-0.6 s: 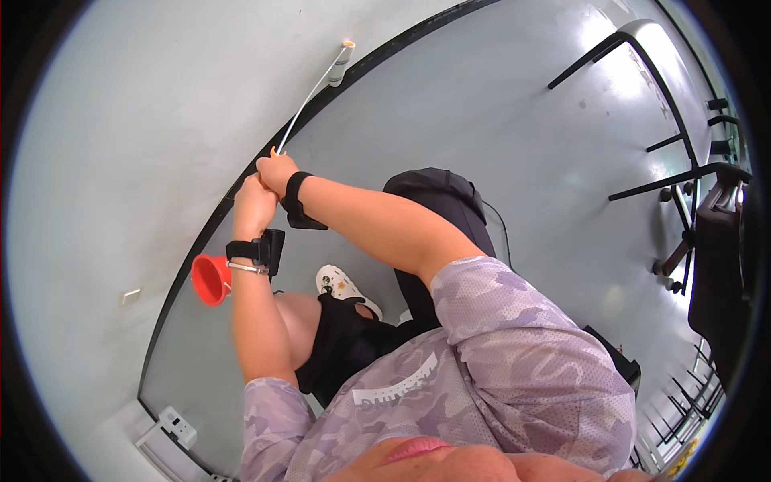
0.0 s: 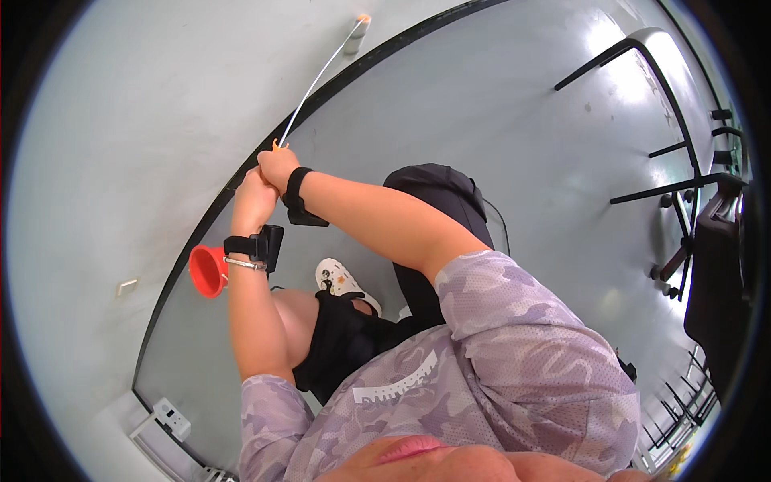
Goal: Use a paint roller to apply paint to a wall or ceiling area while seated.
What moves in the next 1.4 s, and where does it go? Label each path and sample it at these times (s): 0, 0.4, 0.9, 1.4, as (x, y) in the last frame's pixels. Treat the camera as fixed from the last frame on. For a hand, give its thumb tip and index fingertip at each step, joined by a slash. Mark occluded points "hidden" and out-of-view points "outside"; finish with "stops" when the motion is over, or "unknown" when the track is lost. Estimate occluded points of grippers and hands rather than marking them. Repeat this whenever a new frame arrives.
long-handled paint roller with orange grip: (316, 80) (314, 54) (311, 80) (360, 29)
left hand: (271, 182)/(269, 178) (276, 147)/(273, 139) (279, 163)/(275, 162) (328, 113)/(329, 114)
right hand: (259, 159)/(257, 163) (263, 123)/(261, 132) (264, 143)/(262, 151) (316, 91)/(317, 95)

